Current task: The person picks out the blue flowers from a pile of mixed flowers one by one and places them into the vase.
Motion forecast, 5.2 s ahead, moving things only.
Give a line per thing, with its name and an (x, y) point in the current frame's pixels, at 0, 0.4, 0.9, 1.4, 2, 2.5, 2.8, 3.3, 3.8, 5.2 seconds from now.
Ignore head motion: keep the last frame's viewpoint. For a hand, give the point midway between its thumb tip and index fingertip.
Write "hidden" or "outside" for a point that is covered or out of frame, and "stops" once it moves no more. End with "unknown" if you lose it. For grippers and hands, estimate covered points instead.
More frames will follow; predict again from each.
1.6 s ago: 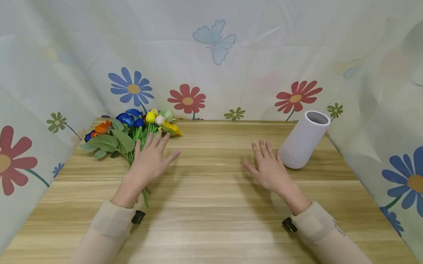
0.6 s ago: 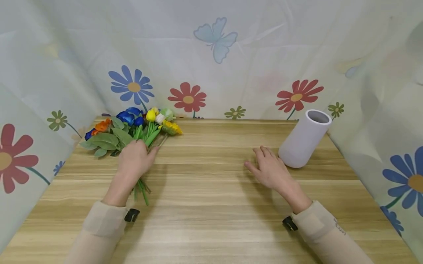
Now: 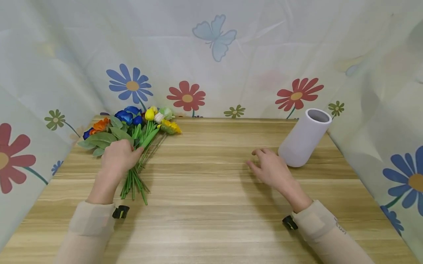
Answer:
blue rose: (124, 119) (124, 119) (124, 119) (124, 119) (126, 118) (128, 118) (131, 118) (135, 112) (153, 108) (197, 111)
left hand: (143, 154) (141, 158) (139, 157) (139, 156) (136, 156) (138, 156) (140, 151) (145, 144) (157, 141) (196, 143)
right hand: (252, 157) (253, 159) (254, 159) (255, 160) (255, 159) (254, 159) (255, 160) (253, 160) (251, 160) (238, 163)

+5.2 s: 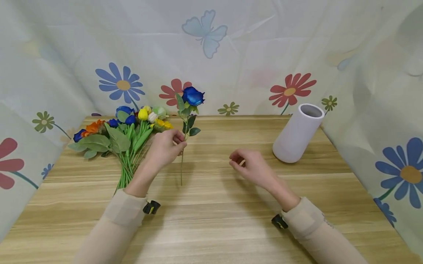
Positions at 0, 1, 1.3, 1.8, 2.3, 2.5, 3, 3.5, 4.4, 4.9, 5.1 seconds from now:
blue rose: (189, 109) (201, 110) (204, 110) (206, 110) (208, 110) (209, 109) (212, 107) (212, 105) (213, 104) (215, 106) (216, 107)
left hand: (190, 142) (204, 143) (207, 143) (212, 143) (214, 143) (215, 142) (218, 140) (217, 142) (216, 142) (218, 146) (219, 146)
right hand: (232, 161) (218, 164) (213, 165) (210, 164) (212, 164) (213, 163) (214, 162) (214, 160) (218, 149) (219, 136) (219, 135)

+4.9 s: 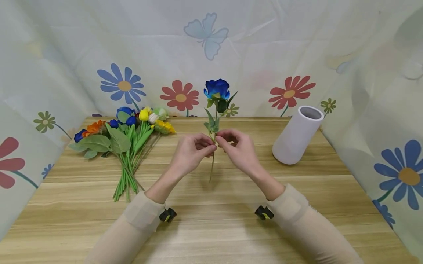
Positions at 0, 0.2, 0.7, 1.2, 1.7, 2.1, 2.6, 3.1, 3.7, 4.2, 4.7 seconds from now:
blue rose: (216, 107) (217, 108) (220, 110) (220, 111) (227, 108) (230, 106) (229, 104) (233, 103) (239, 96) (245, 94) (264, 85)
left hand: (219, 146) (219, 147) (221, 149) (219, 150) (211, 148) (209, 150) (207, 153) (203, 154) (201, 155) stops
right hand: (220, 136) (219, 136) (221, 137) (223, 137) (231, 132) (240, 128) (247, 122) (254, 114) (264, 106) (270, 102) (281, 98)

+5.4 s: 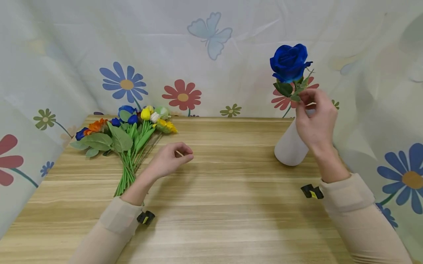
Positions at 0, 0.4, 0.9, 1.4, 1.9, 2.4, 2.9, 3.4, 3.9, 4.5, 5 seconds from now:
blue rose: (293, 80) (297, 86) (299, 88) (300, 91) (301, 91) (300, 91) (304, 91) (309, 93) (299, 94) stops
left hand: (196, 155) (196, 155) (195, 156) (194, 157) (192, 157) (188, 156) (185, 156) (185, 157) (184, 158) stops
right hand: (301, 98) (302, 102) (305, 106) (305, 110) (306, 111) (304, 105) (307, 103) (313, 110) (304, 108) (308, 109) (300, 106)

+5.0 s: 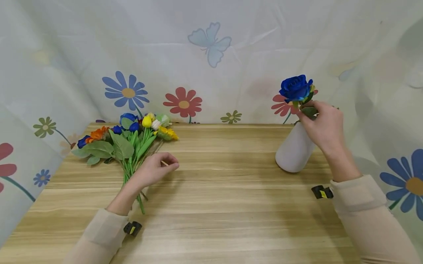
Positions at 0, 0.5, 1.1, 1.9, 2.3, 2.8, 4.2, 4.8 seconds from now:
blue rose: (299, 100) (305, 98) (310, 102) (312, 104) stops
left hand: (182, 164) (182, 163) (182, 164) (182, 164) (182, 164) (182, 164) (171, 158) (161, 154)
right hand: (300, 110) (307, 111) (310, 117) (313, 95) (308, 100) (311, 99) (303, 111) (279, 135)

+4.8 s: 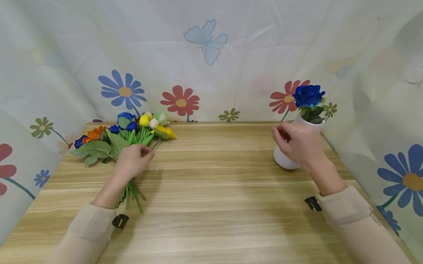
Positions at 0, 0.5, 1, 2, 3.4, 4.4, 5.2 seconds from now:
blue tulip: (132, 126) (132, 126) (132, 126) (131, 127) (127, 118) (138, 106) (140, 102)
left hand: (158, 153) (148, 149) (143, 154) (138, 157) (131, 144) (137, 144) (146, 138)
right hand: (276, 133) (271, 142) (270, 145) (270, 146) (272, 147) (271, 149) (269, 150)

